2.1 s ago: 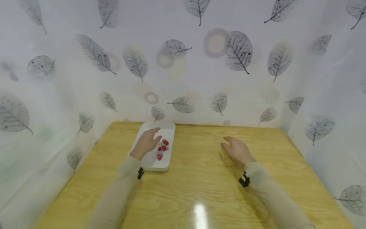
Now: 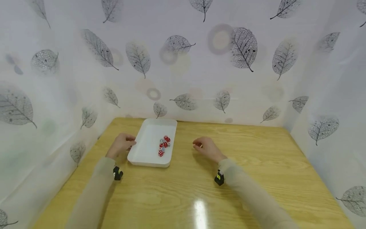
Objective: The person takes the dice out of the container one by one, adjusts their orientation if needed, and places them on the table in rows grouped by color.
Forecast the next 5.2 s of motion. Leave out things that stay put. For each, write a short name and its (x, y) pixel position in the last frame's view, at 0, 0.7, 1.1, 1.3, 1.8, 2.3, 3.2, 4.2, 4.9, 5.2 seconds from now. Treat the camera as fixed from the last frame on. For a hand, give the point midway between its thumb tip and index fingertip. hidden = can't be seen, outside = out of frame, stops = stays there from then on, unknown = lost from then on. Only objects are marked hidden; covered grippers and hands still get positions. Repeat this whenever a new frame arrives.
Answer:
red die with white pips: (161, 153) (161, 153) (161, 153) (161, 153) (161, 153) (161, 154) (165, 144) (186, 138) stops
right hand: (193, 145) (170, 148) (161, 150) (160, 155) (160, 156) (161, 156) (162, 145) (184, 141) stops

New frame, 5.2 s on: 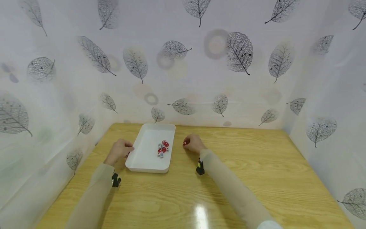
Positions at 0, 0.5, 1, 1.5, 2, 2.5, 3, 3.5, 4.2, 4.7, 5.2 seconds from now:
red die with white pips: (164, 149) (164, 149) (164, 149) (164, 149) (164, 149) (164, 149) (164, 149) (163, 149) (163, 146) (165, 145) (171, 149)
right hand: (183, 145) (187, 146) (184, 152) (172, 150) (166, 146) (163, 145) (164, 147) (163, 153) (161, 148) (162, 146) (169, 150)

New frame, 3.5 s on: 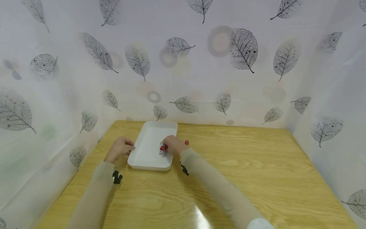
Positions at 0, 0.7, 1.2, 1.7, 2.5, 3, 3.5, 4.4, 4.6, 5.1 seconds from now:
red die with white pips: (165, 148) (165, 144) (167, 143) (173, 147) (193, 148) (200, 144) stops
right hand: (165, 151) (163, 146) (164, 145) (172, 149) (190, 151) (199, 147) (198, 144) (198, 145) (198, 145) (200, 144)

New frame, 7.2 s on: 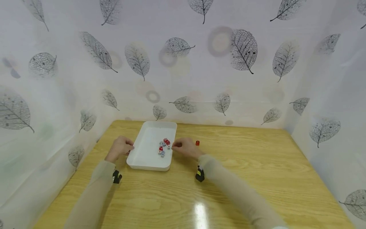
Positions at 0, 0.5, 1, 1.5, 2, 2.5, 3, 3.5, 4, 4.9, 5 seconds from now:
red die with white pips: (161, 148) (161, 148) (161, 148) (161, 148) (161, 149) (162, 148) (165, 146) (169, 144) (178, 144) (200, 143) (201, 143)
right hand: (171, 149) (164, 144) (162, 145) (161, 148) (160, 149) (159, 149) (162, 148) (166, 145) (175, 145) (198, 145) (200, 144)

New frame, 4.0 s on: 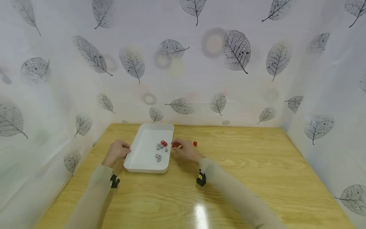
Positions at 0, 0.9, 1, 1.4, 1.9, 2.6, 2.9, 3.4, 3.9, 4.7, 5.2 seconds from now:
red die with white pips: (174, 146) (197, 144) (198, 143) (206, 143) stops
right hand: (172, 146) (194, 146) (197, 144) (205, 144) (205, 145) (205, 146) (205, 146) (210, 146) (206, 152) (185, 155) (170, 148)

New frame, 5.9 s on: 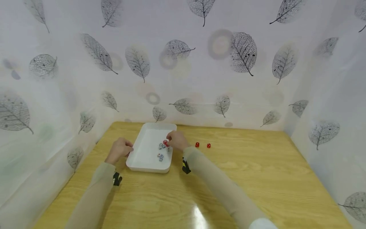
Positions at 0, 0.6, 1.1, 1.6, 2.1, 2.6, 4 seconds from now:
red die with white pips: (168, 144) (167, 143) (166, 143) (168, 141) (174, 142) (180, 148) (213, 148)
right hand: (167, 141) (168, 144) (165, 145) (165, 143) (170, 143) (177, 149) (211, 150)

